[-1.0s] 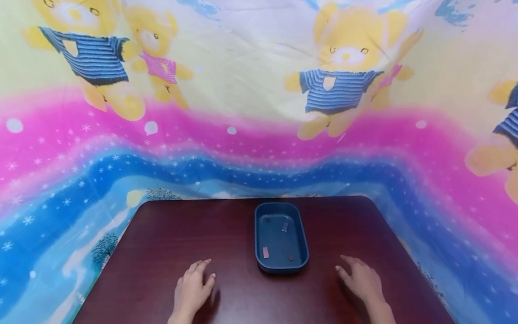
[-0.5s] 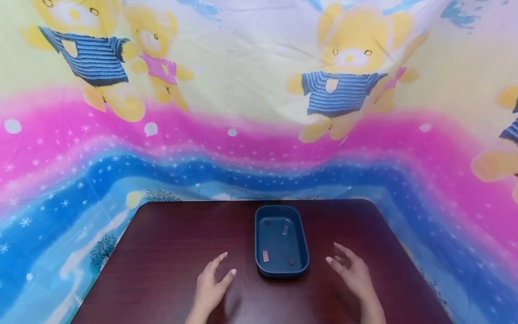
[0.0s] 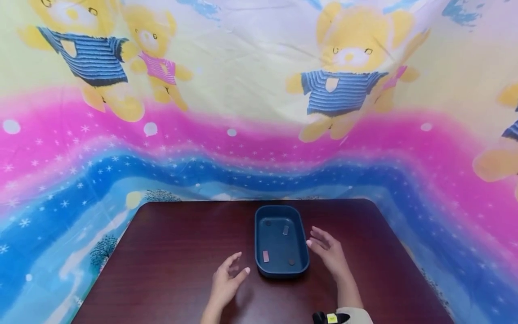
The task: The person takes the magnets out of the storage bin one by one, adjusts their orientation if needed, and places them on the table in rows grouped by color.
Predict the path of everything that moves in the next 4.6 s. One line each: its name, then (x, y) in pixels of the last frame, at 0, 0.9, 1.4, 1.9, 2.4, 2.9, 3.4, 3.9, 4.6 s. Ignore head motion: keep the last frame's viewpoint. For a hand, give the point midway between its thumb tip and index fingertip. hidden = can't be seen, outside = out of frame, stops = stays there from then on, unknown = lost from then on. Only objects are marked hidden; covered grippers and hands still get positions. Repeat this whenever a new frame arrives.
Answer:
left hand: (248, 261) (263, 259) stops
right hand: (314, 236) (289, 224) (277, 225) (275, 227) (270, 227) (268, 230) (269, 233) (270, 231) (277, 223)

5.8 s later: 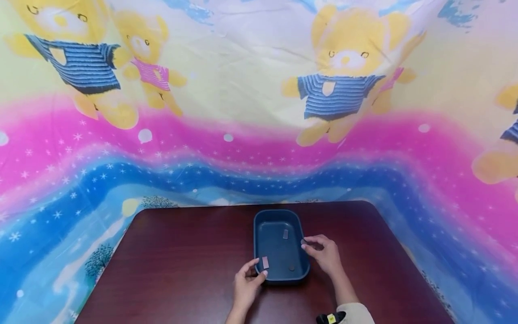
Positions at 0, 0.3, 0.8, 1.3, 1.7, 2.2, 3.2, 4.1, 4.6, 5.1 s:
small dark round magnet: (303, 241) (310, 242) (320, 245) (320, 248) (319, 251) stops
right hand: (306, 243) (313, 244) (324, 247) (323, 250) (322, 253) (321, 253) (325, 250) (318, 248) (305, 251) (292, 254)

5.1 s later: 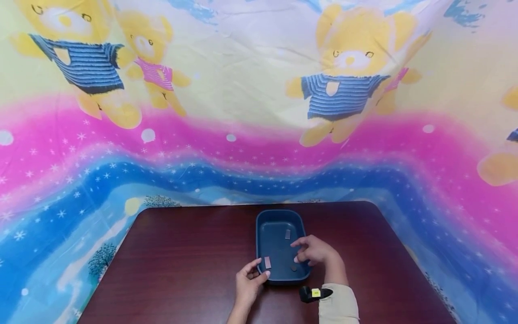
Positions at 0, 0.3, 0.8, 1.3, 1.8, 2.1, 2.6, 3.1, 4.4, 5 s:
small dark round magnet: (295, 267) (295, 267) hidden hidden hidden (285, 261) (286, 260) (283, 258) (279, 250) (291, 252)
right hand: (295, 255) (290, 261) (286, 263) (283, 254) (287, 256) (288, 259) (288, 259) (284, 258) (281, 252) (294, 254)

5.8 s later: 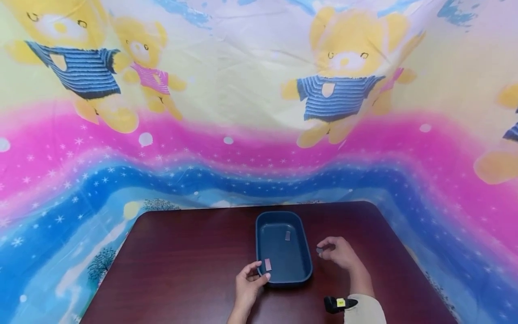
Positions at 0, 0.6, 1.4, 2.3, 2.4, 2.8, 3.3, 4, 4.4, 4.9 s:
small dark round magnet: (319, 250) (336, 253) (341, 252) stops
right hand: (323, 253) (339, 255) (346, 254) (349, 254) (349, 254) (350, 252) (350, 249) (340, 249) (322, 245) (300, 244)

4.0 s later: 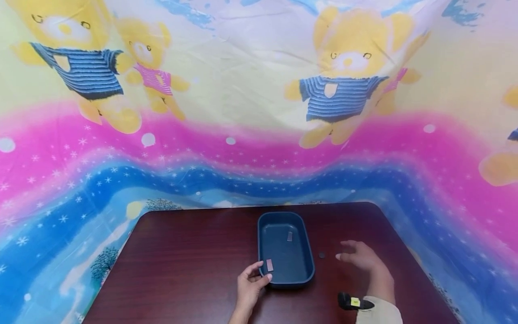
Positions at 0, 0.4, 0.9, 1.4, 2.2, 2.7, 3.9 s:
right hand: (343, 251) (324, 246) (302, 245) (286, 251) (274, 264) (272, 265) (277, 263)

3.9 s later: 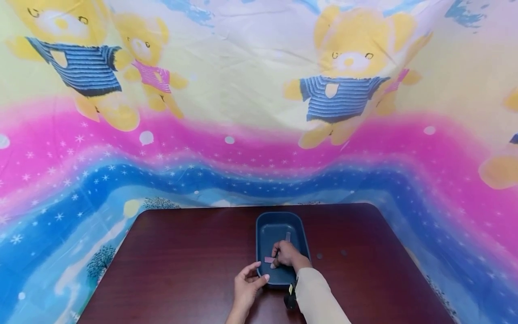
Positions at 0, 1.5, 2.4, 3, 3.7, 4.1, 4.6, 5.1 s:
pinkish rectangular magnet: (270, 260) (271, 264) (274, 260) (275, 254) (291, 260) (306, 263) (323, 272) (328, 282)
right hand: (275, 263) (277, 267) (278, 262) (279, 257) (295, 263) (311, 267) (328, 277) (333, 285)

